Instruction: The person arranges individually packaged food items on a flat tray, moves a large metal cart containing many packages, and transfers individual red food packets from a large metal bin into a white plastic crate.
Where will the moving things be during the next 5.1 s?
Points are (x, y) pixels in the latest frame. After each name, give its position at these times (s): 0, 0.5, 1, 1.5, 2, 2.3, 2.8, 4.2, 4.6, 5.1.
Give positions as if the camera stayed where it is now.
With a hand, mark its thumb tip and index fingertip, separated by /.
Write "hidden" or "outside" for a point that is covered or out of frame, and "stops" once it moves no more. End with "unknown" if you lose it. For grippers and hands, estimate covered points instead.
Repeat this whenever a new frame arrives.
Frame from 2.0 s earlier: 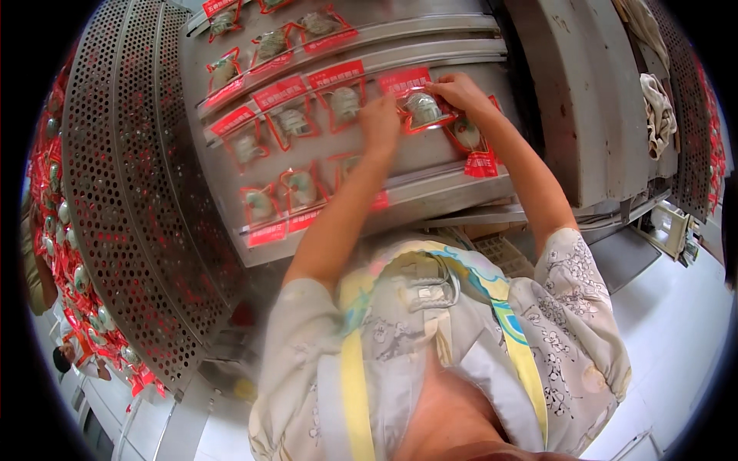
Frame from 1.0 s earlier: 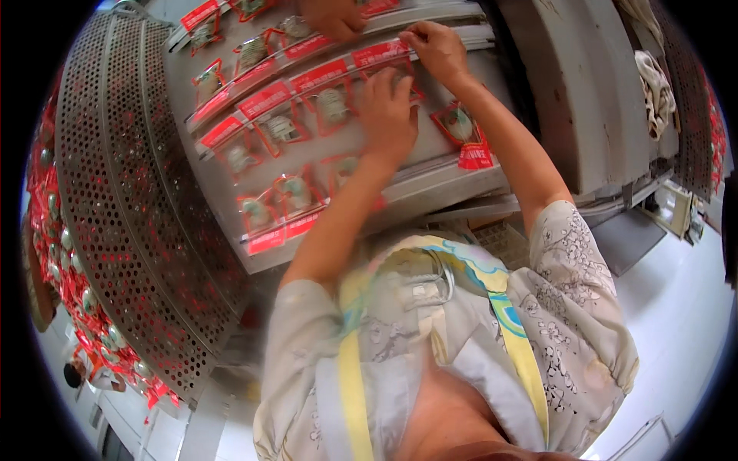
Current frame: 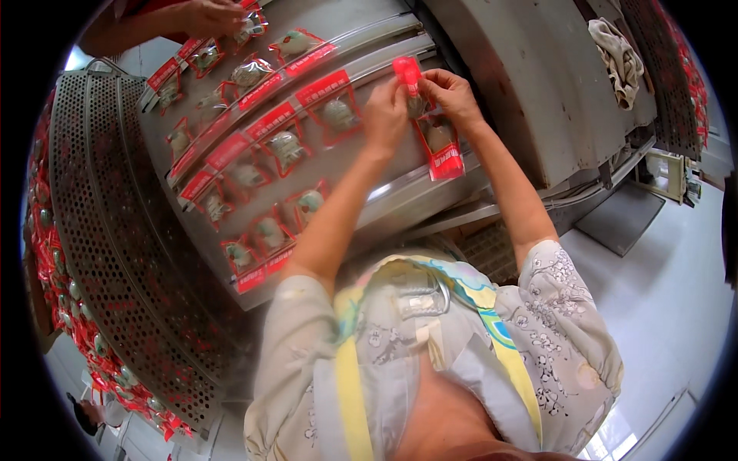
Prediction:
red egg packet: (411, 88) (407, 92) (406, 91) (412, 98) (392, 81) (391, 84) stops
red egg packet: (441, 145) (441, 145) (441, 145) (441, 145) (441, 145) (441, 145) (438, 148) (374, 172) (364, 182) hidden
left hand: (405, 85)/(401, 76) (383, 87)/(388, 96) (381, 95)/(390, 95) (388, 104)/(393, 104) (391, 93)/(371, 89) (434, 150)/(414, 140) (431, 153)/(425, 160) (348, 177)/(340, 166) (384, 209)/(381, 190) (371, 212)/(387, 189)
right hand: (420, 81)/(416, 83) (422, 72)/(422, 82) (414, 67)/(418, 73) (414, 76)/(417, 84) (412, 65)/(410, 71) (390, 54)/(398, 46) (413, 75)/(429, 76) (394, 166)/(404, 162) (415, 193)/(423, 188) (504, 300)/(504, 297)

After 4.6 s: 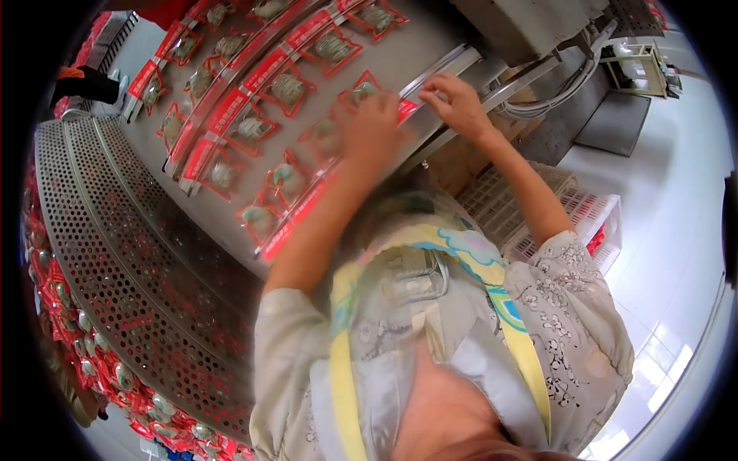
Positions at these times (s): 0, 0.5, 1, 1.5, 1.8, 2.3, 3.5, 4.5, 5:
red egg packet: (371, 98) hidden hidden hidden (364, 112) stops
red egg packet: hidden hidden hidden (617, 233) (618, 174) (484, 89) (396, 56) (421, 62) (430, 77)
left hand: (398, 120)/(389, 102) (385, 135)/(394, 108) (471, 176)/(475, 151) (502, 182)/(507, 166) (565, 174)/(560, 174) (476, 104)/(472, 106) (383, 86)/(370, 81) (426, 94)/(423, 85) (484, 151)/(464, 140)
right hand: (423, 99)/(428, 95) (542, 194)/(541, 193) (577, 236)/(580, 240) (616, 234)/(613, 236) (610, 182)/(609, 185) (492, 91)/(488, 109) (411, 60)/(414, 56) (451, 70)/(450, 67) (502, 127)/(501, 122)

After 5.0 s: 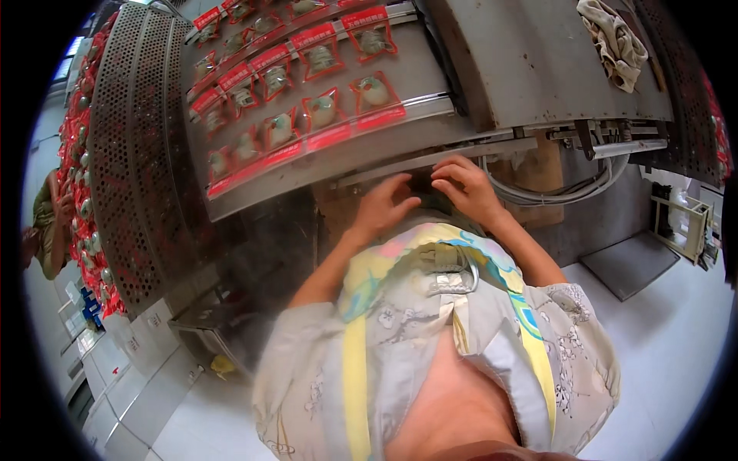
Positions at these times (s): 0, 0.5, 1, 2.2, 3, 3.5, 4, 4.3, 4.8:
steel vacuum sealer lid: (553, 63) (553, 63) (553, 63) (553, 63) (546, 46) (547, 46) (552, 46) (552, 54) (564, 67)
left hand: (415, 202)/(407, 183) (391, 254)/(389, 240) (393, 245)/(391, 234) (429, 222)/(420, 232) (424, 263)/(421, 262) (436, 260)/(431, 254) (436, 263)/(429, 258) (432, 241)/(426, 232) (635, 209)/(656, 186)
right hand: (437, 185)/(439, 179) (441, 251)/(442, 242) (479, 243)/(475, 233) (655, 148)/(656, 125) (665, 154)/(662, 139) (666, 152)/(662, 140) (670, 151)/(668, 140) (671, 149)/(672, 138) (678, 148)/(684, 133)

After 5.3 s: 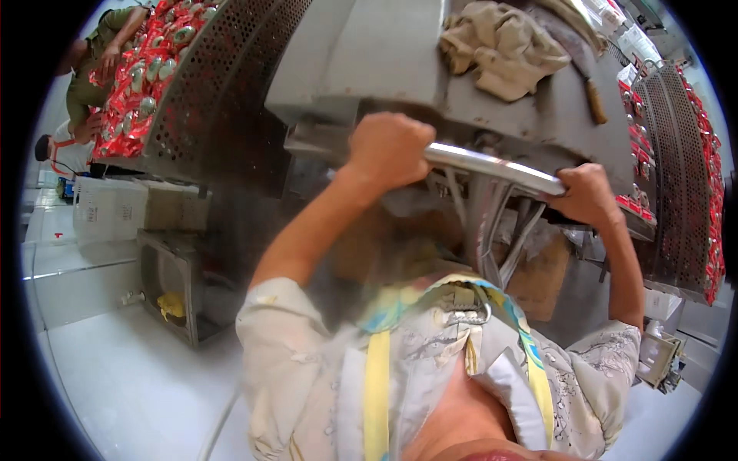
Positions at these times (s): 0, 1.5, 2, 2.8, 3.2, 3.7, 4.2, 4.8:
steel vacuum sealer lid: (461, 75) (417, 53) stops
bunch of sealed red egg packets: hidden (606, 175) (606, 172) (593, 166) (611, 171) (716, 180) stops
left hand: (419, 151)/(414, 146) (565, 191)/(561, 164) (570, 167)/(555, 136) (558, 145)/(549, 143) (599, 138)/(602, 146) unknown
right hand: (544, 197)/(562, 189) (579, 251)/(595, 228) (614, 206)/(625, 190) (606, 162)/(594, 162) (607, 163)/(594, 160) unknown

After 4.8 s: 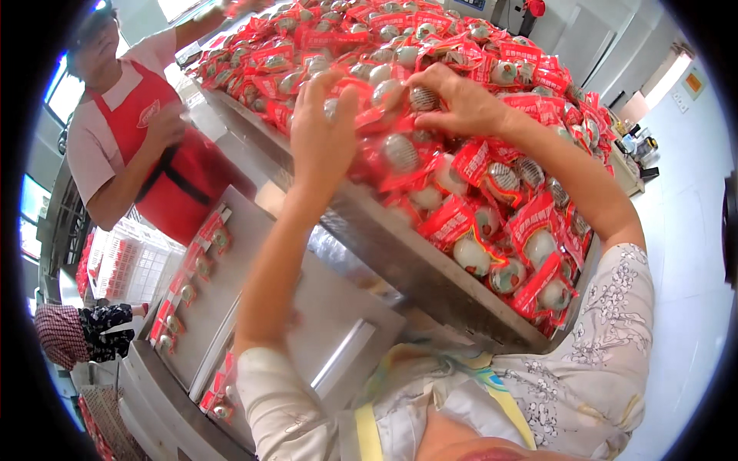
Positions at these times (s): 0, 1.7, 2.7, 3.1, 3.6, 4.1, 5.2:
bunch of sealed red egg packets: (224, 386) (224, 386) (241, 375) (241, 381) (196, 313) (446, 58) hidden
left hand: (353, 96)/(341, 79) (256, 420)/(240, 420) (242, 400)/(228, 395) (233, 389)/(233, 367) (187, 353)/(191, 307) (446, 61)/(412, 32) (445, 105)/(411, 54)
right hand: (424, 115)/(414, 82) (244, 202)/(217, 193) (274, 355)/(273, 330) (239, 369)/(248, 366) (230, 322)/(226, 245) (475, 63)/(484, 43) (460, 60)/(463, 32)

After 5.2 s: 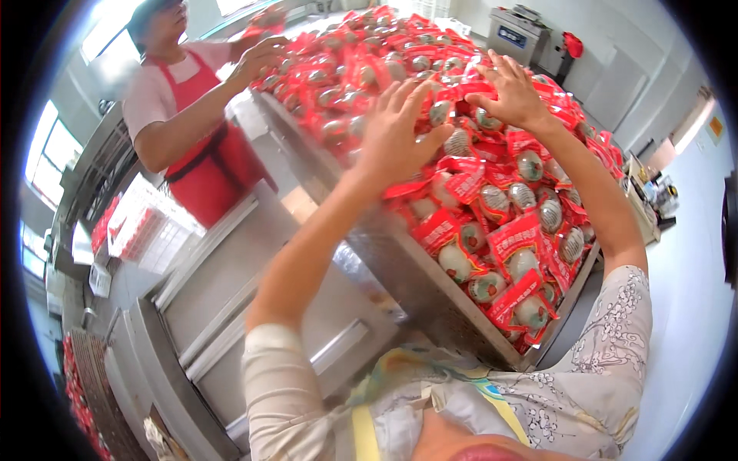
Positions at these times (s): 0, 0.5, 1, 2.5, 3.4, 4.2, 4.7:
left hand: (447, 134)/(423, 89) (384, 299)/(357, 262) (350, 394)/(323, 370) outside outside outside outside
right hand: (472, 97)/(479, 71) (460, 94)/(464, 97) unknown

